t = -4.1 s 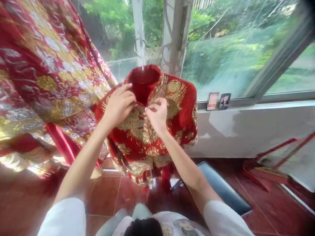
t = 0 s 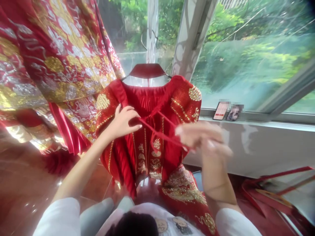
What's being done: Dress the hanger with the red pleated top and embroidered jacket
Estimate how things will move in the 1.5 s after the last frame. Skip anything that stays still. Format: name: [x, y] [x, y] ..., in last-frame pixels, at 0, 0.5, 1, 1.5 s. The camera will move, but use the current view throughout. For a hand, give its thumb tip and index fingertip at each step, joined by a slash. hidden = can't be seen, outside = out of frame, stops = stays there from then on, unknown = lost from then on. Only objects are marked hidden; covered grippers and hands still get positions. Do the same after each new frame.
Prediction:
left hand: [141, 126]/[139, 121] [143, 124]/[143, 124] [142, 121]/[143, 124] [126, 103]/[120, 96]
right hand: [203, 143]/[180, 134] [150, 124]/[147, 127] [147, 130]/[149, 134] [172, 124]/[174, 121]

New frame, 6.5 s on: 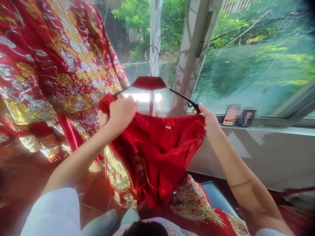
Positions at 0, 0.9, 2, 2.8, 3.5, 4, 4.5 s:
red pleated top: [153, 151] [169, 139] [150, 145] [154, 145] [157, 145] [155, 138] [162, 129]
dark red and black hanger: hidden [157, 81] [152, 83] [149, 83] stops
left hand: [139, 102]/[134, 106] [201, 75]/[187, 88] [121, 117]/[114, 114] unknown

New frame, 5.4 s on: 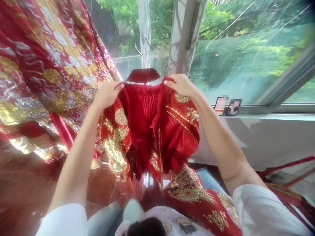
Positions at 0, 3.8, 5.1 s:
right hand: [164, 82]/[168, 86] [170, 80]/[168, 77] [171, 75]/[185, 83]

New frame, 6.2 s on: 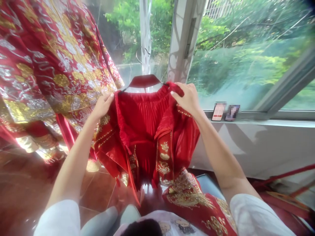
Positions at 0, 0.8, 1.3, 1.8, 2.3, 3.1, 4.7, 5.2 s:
red pleated top: [147, 134] [147, 130] [145, 128] [148, 133] [149, 128] [142, 132] [147, 130] [147, 127]
dark red and black hanger: [145, 81] [145, 81] [145, 81] [139, 80] [138, 80] [139, 80] [144, 81] [144, 81]
right hand: [170, 92]/[172, 86] [169, 123]/[176, 117] [148, 133]/[154, 136] [171, 130]/[177, 138] [164, 139]/[174, 152] [172, 88]/[168, 91] [166, 137]/[168, 135] unknown

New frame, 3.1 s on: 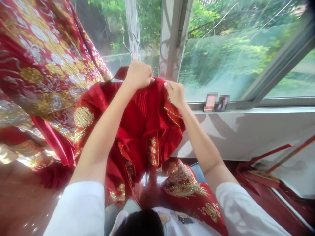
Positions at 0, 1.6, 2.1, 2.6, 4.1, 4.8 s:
red pleated top: [135, 131] [141, 127] [141, 124] [143, 123] [144, 123] [139, 126]
left hand: [154, 78]/[153, 82] [142, 148]/[141, 148] [143, 145]/[139, 151] [139, 158]/[138, 161] [143, 152]/[144, 155] [108, 107]/[105, 94]
right hand: [164, 82]/[160, 85] [160, 135]/[163, 132] unknown

